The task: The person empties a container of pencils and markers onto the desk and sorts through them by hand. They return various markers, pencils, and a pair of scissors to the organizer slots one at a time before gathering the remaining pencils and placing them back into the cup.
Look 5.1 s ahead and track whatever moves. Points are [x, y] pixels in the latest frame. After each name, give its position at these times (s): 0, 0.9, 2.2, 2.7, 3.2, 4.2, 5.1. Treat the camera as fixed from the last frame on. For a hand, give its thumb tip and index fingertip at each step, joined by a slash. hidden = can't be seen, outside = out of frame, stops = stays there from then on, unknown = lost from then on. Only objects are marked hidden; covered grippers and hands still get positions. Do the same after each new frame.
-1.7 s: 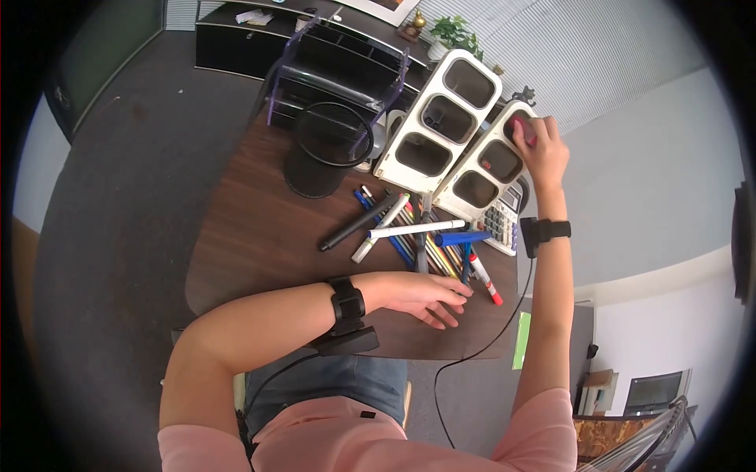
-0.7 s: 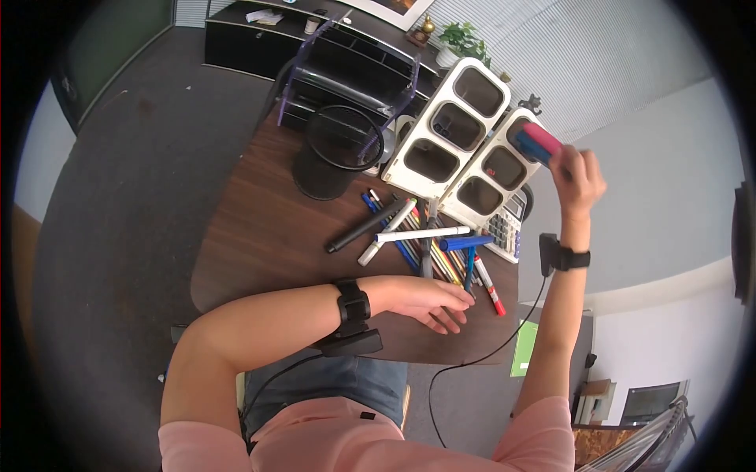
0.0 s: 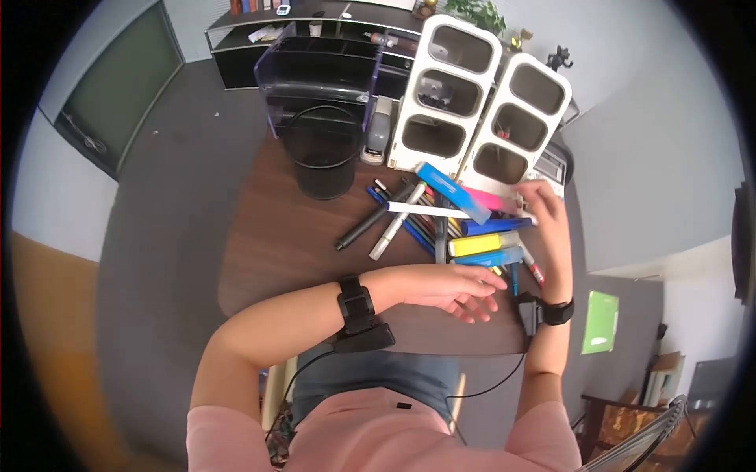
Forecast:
yellow highlighter: [482, 244] [482, 244] [486, 238] hidden hidden [493, 237] [505, 232]
light blue highlighter: [487, 257] [487, 257] [494, 252] [496, 238] [487, 230] [518, 197] [501, 232]
dark blue marker: [495, 225] [495, 225] [508, 227] [503, 221] [499, 217] [525, 177] [523, 203]
left hand: [491, 288]/[503, 291] [512, 285]/[519, 271] [481, 258]/[498, 240] [481, 249]/[506, 233] [468, 239]/[502, 214] [516, 216]/[538, 181] [521, 232]/[529, 205]
right hand: [528, 192]/[519, 193] [559, 200]/[552, 224] unknown

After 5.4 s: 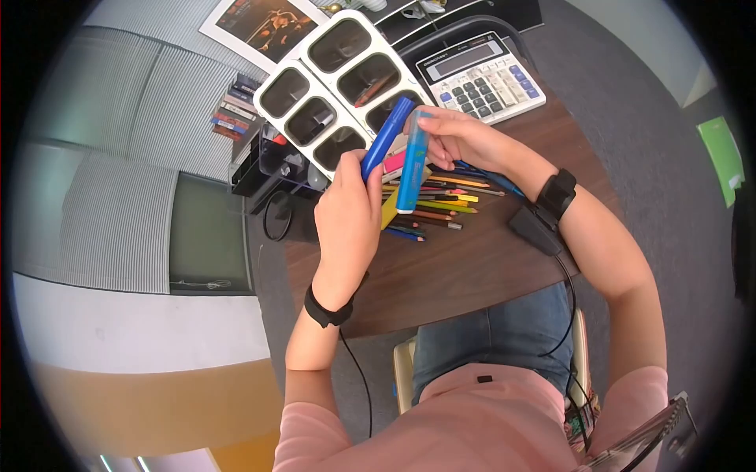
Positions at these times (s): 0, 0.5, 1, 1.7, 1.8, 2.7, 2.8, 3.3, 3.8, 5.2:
pink highlighter: [395, 162] [395, 162] [395, 162] [395, 162] [395, 162] [395, 162] [395, 162] [395, 162] [395, 162] [418, 154]
yellow highlighter: [390, 206] [402, 197] [398, 199] [391, 203] [391, 204] [391, 202] [392, 201] [393, 202] [393, 202] [403, 146]
light blue highlighter: [413, 162] [399, 175] [395, 183] [226, 209] [232, 215] [253, 159] [246, 145] [266, 109] [290, 97] [290, 97]
dark blue marker: [386, 138] [395, 154] [382, 159] [187, 211] [195, 220] [223, 152] [210, 142] [254, 105] hidden [270, 116]
left hand: [377, 168]/[366, 161] [391, 173]/[378, 164] [411, 187]/[401, 161] [229, 200]/[204, 188] [235, 203]/[208, 195] [264, 142]/[236, 131] [255, 124]/[227, 120] [284, 84]/[254, 87] [283, 93]/[253, 87] [407, 162]/[393, 143]
right hand: [421, 118]/[409, 134] [416, 136]/[396, 147] [414, 144]/[396, 155] [414, 136]/[390, 146] [416, 135]/[389, 144] [413, 135]/[391, 146] [414, 134]/[392, 145] [414, 136]/[392, 148] [415, 135]/[393, 146] [432, 104]/[413, 111]

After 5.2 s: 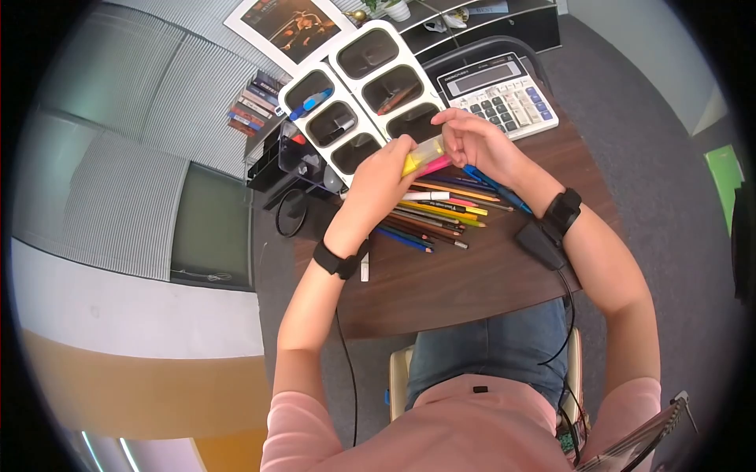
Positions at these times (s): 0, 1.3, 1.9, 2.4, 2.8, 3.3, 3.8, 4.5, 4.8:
pink highlighter: [435, 165] [311, 89] hidden hidden hidden hidden [298, 109] stops
yellow highlighter: [421, 156] [300, 93] [320, 79] [309, 79] [313, 83] [310, 87] stops
red and white marker: hidden hidden hidden hidden hidden hidden hidden [529, 195] [515, 209]
blue ballpoint pen: [496, 189] [496, 189] [496, 189] [496, 189] [496, 189] [496, 189] [496, 189] [496, 189] [470, 180]
dark gray pencil: hidden hidden hidden hidden hidden hidden hidden [454, 165] [460, 147]
left hand: [423, 172]/[411, 153] [299, 101]/[283, 93] [317, 87]/[309, 78] [287, 94]/[289, 83] [303, 90]/[302, 81] [341, 94]/[331, 64] [351, 186]/[377, 174] [327, 192]/[351, 181] [330, 192]/[354, 179]
right hand: [452, 119]/[434, 123] [459, 115]/[439, 118] [457, 117]/[437, 119] [455, 118]/[438, 120] [455, 119]/[437, 121] [456, 120]/[437, 122] [455, 117]/[434, 123] [475, 175]/[487, 159] [460, 181]/[466, 165]

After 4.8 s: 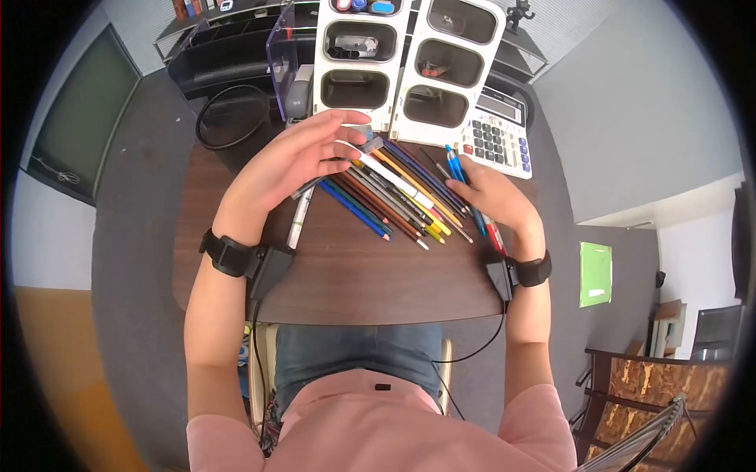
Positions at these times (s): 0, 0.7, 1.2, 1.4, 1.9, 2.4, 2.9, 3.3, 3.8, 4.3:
red and white marker: [493, 234] [510, 179] [491, 160] [481, 150] [401, 165] [382, 95] outside [448, 25] stops
blue ballpoint pen: [465, 189] [566, 166] [499, 167] [485, 160] [411, 167] [412, 100] [530, 26] [534, 22] [493, 62] [557, 55]
dark gray pencil: [484, 159] [578, 151] [497, 131] [470, 137] [419, 124] [360, 115] [385, 102] [388, 93] [386, 80] [386, 27]
left hand: [335, 118]/[365, 120] [338, 118]/[368, 125] [342, 118]/[371, 124] [345, 119]/[374, 128] [362, 138]/[391, 130] [327, 106]/[359, 99] [299, 94]/[336, 89] [295, 96]/[328, 88] [295, 96]/[322, 86] [309, 100]/[355, 94]
right hand: [452, 183]/[458, 170] [565, 139]/[559, 136] [469, 141]/[470, 122] [458, 139]/[455, 134] [376, 180]/[379, 182] [385, 112]/[388, 112] outside [496, 7]/outside [452, 63]/[451, 56] [497, 17]/[485, 14]

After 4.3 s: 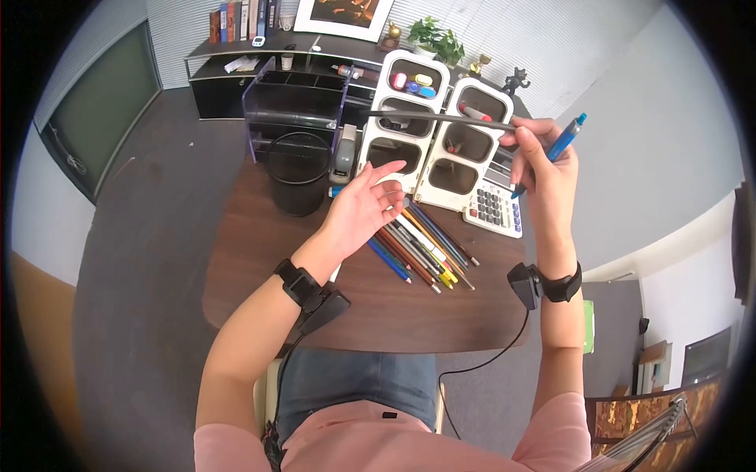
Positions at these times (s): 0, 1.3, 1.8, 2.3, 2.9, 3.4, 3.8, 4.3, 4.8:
blue ballpoint pen: [550, 155] [510, 151] [525, 133] [402, 229] [432, 213] [473, 193] [423, 161] [435, 178] [422, 149]
dark gray pencil: [439, 118] [323, 145] stops
white marker with blue end: [418, 235] [518, 142] [489, 126] stops
gray pen: hidden hidden [383, 212] [372, 221] [390, 214] [462, 166] [433, 186] [400, 208] [411, 242]
left hand: [369, 161]/[402, 162] [356, 160]/[376, 156] [350, 156]/[369, 150] [348, 155]/[369, 150] [362, 153]/[381, 149] [360, 157]/[378, 152] [389, 185]/[409, 188] [376, 173]/[394, 172] [395, 194]/[411, 201]
right hand: [519, 129]/[511, 124] [492, 146]/[497, 136] [493, 130]/[527, 109] [396, 236]/[390, 212] [408, 222]/[408, 207] [442, 178]/[452, 165] [406, 164]/[413, 136] [418, 162]/[408, 159] [421, 159]/[417, 143]

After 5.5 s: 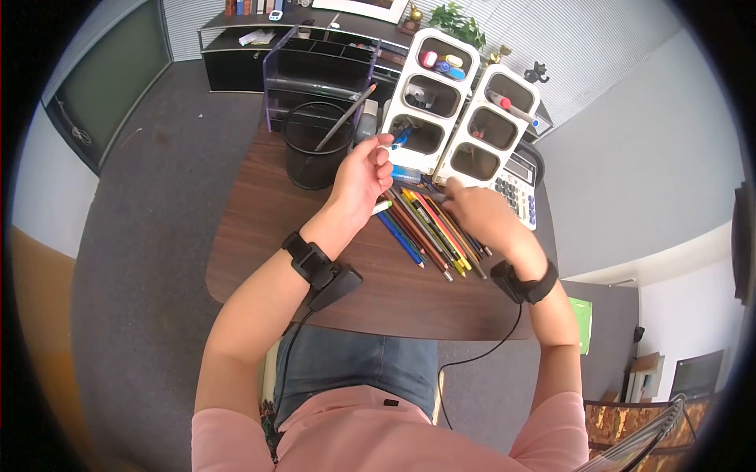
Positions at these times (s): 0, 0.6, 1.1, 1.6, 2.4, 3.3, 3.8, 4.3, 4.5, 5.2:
light blue highlighter: [405, 173] [409, 175] [412, 175] [488, 132] [467, 40] [441, 54] stops
gray pen: [432, 191] [405, 162] hidden hidden hidden [400, 138] stops
black marker: hidden hidden hidden hidden hidden [333, 206] [335, 207] [331, 210] [319, 216] [326, 219]
white marker with green end: [380, 208] [380, 208] [380, 208] [380, 208] [380, 208] [380, 208] [361, 215] [353, 232] hidden hidden
bunch of colored pencils: [430, 230] [430, 230] [430, 230] [430, 230] [430, 230] [430, 230] [430, 230] [424, 238] [419, 240] [411, 243]
left hand: [377, 138]/[390, 140] [376, 139]/[389, 140] [372, 134]/[386, 137] [382, 140]/[395, 144] [381, 144]/[396, 146] [452, 258]/[444, 284] [439, 294]/[434, 307] stops
right hand: [448, 202]/[456, 194] [431, 196]/[420, 170] [425, 187]/[430, 174] [513, 130]/[517, 125] [478, 51]/[484, 41] [427, 172]/[417, 165] [377, 191]/[372, 179] [372, 210]/[378, 191] [365, 216]/[372, 199] [369, 220]/[368, 207]

